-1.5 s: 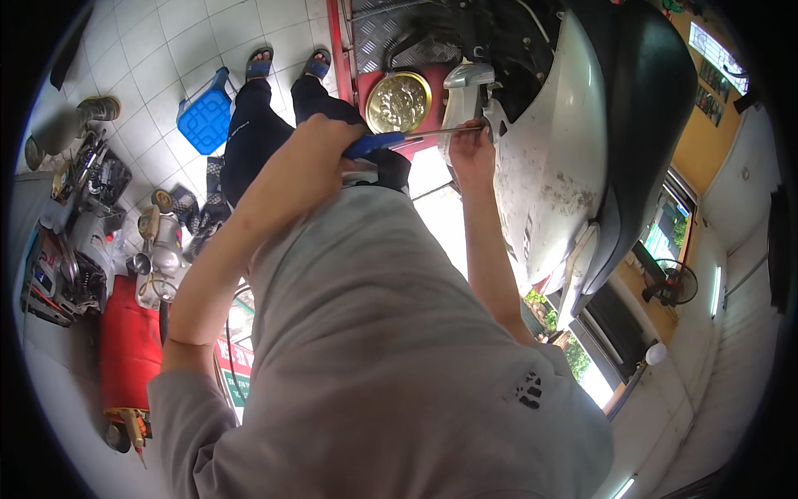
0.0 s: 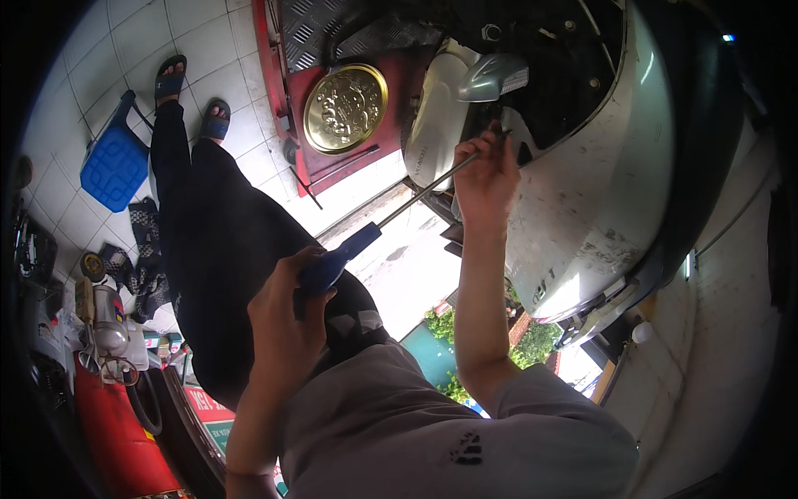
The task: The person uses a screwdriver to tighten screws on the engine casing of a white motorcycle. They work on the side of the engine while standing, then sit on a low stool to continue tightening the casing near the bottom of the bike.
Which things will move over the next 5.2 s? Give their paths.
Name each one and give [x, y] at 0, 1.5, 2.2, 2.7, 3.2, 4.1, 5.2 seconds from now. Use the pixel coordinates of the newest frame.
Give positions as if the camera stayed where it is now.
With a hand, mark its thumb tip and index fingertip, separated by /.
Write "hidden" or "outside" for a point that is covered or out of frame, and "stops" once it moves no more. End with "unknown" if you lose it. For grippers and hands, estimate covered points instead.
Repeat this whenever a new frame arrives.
long blue-handled screwdriver: [375, 230] [396, 199] [408, 177] [426, 161] [432, 157] [436, 147] [412, 134]
left hand: [322, 284]/[315, 257] [342, 264]/[336, 230] [346, 242]/[342, 207] [375, 220]/[364, 181] [383, 213]/[374, 171] [387, 203]/[374, 160] [347, 181]/[375, 148]
right hand: [512, 139]/[498, 123] [512, 116]/[498, 108] [509, 114]/[501, 103] [507, 112]/[497, 98] [509, 112]/[499, 96] [511, 112]/[498, 91] [396, 131]/[381, 128]

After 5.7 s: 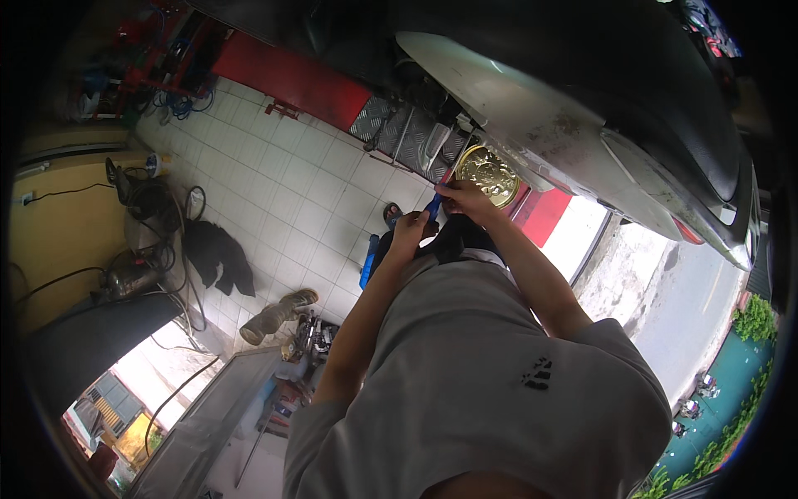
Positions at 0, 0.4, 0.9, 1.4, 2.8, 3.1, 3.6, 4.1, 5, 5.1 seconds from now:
long blue-handled screwdriver: [440, 195] [426, 193] [434, 189] [438, 180] [446, 192] [447, 199] [423, 187] [425, 192] [433, 189] [433, 187]
left hand: [428, 211]/[432, 217] [407, 210]/[416, 220] [429, 212]/[417, 210] [426, 212]/[416, 209] [429, 208]/[441, 220] [424, 215]/[439, 226] [411, 209]/[412, 213] [413, 204]/[420, 210] [434, 200]/[418, 200] [427, 200]/[416, 204]
right hand: [439, 188]/[440, 194] [422, 186]/[418, 186] [428, 180]/[428, 180] [438, 171]/[436, 173] [452, 190]/[451, 188] [449, 190]/[446, 188] [418, 179]/[427, 183] [416, 180]/[426, 186] [430, 174]/[434, 179] [430, 176]/[432, 178]

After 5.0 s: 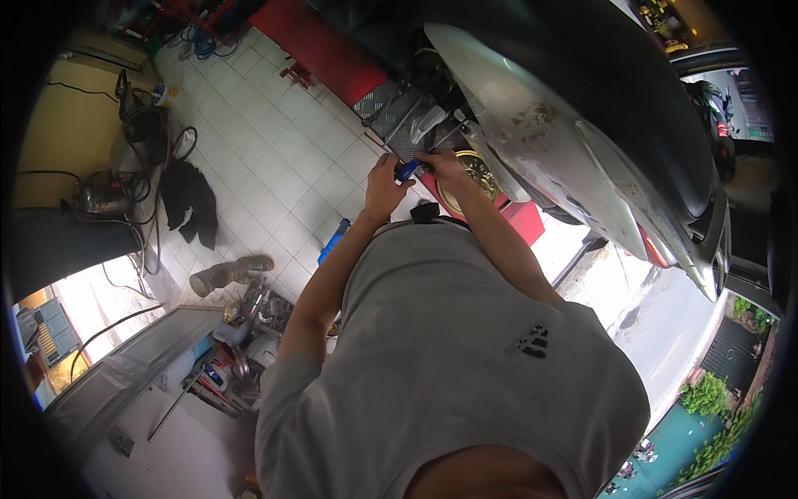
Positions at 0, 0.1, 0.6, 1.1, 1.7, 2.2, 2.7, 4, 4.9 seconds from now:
long blue-handled screwdriver: [416, 163] [417, 162] [423, 166] [423, 164] [428, 165] [433, 155] [438, 161] [430, 153] [431, 159]
left hand: [415, 171]/[400, 168] [408, 171]/[397, 174] [418, 182]/[406, 180] [404, 166]/[415, 178] [419, 183]/[407, 175] [404, 175]/[412, 178] [406, 180]/[418, 187] [409, 181]/[405, 167] [407, 179]/[409, 186]
right hand: [417, 151]/[420, 157] [416, 153]/[418, 156] [424, 161]/[426, 165] [423, 156]/[422, 159] [435, 158]/[438, 163] [432, 114]/[438, 126] [429, 114]/[438, 123] [447, 140]/[443, 145] [447, 138]/[439, 144]

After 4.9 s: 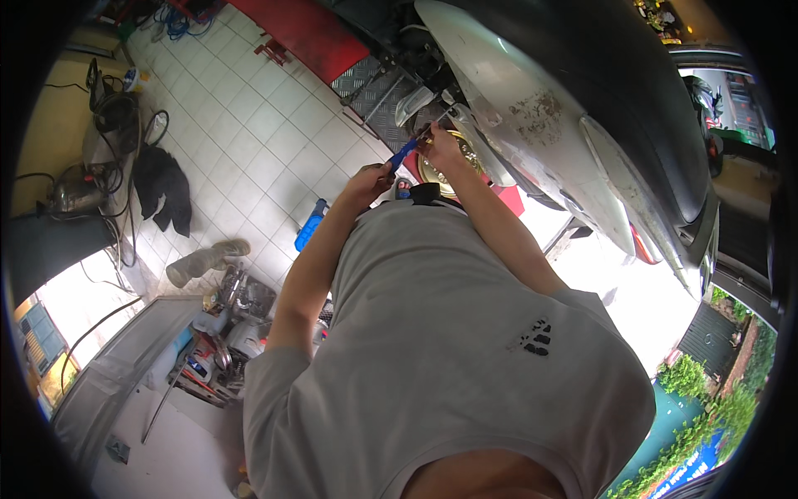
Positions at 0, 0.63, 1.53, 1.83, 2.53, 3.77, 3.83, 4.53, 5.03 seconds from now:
right hand: [433, 121]/[424, 127] [407, 135]/[406, 136] [414, 141]/[411, 142] [419, 139]/[416, 143] [417, 133]/[415, 131] stops

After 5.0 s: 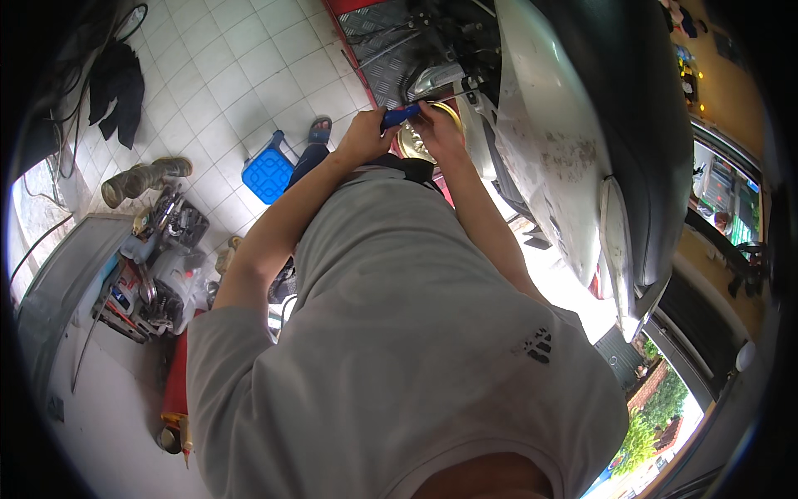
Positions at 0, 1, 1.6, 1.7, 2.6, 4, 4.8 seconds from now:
left hand: [399, 130]/[387, 122] [402, 127]/[400, 143] [397, 126]/[394, 136] [394, 126]/[392, 136] [393, 123]/[395, 137] [415, 113]/[415, 118] [424, 129]/[418, 126]
right hand: [423, 102]/[419, 102] [429, 114]/[423, 114] [413, 83]/[423, 74] [408, 82]/[422, 78] [411, 76]/[424, 76] [417, 78]/[429, 76] unknown

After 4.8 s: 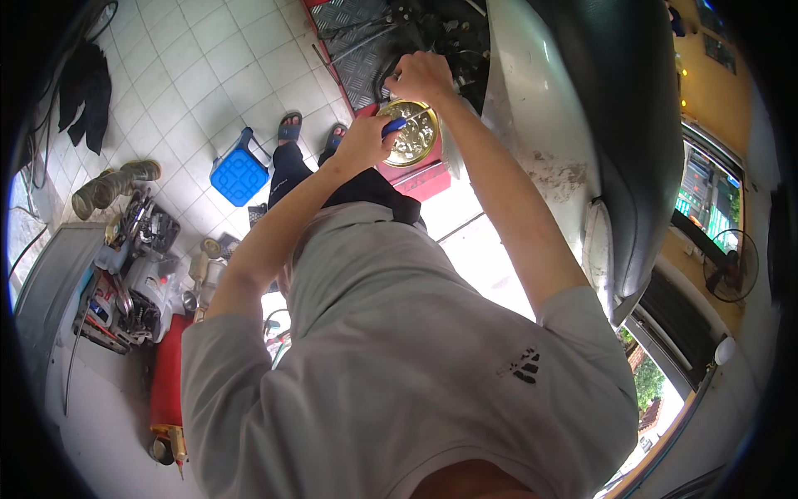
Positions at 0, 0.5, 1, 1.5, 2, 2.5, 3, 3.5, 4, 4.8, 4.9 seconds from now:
long blue-handled screwdriver: [404, 121] [405, 120] [408, 121] [407, 115] [409, 115] [405, 119] [327, 152] [275, 200] [301, 198] [338, 213] [338, 220]
left hand: [400, 134]/[394, 131] [399, 124]/[393, 130] [398, 118]/[398, 126] [400, 121]/[396, 124] [405, 123]/[396, 119] [405, 125]/[394, 122] [328, 159]/[317, 164] [277, 203]/[267, 212] [304, 206]/[295, 217] [340, 232]/[328, 224] [339, 236]/[327, 228]

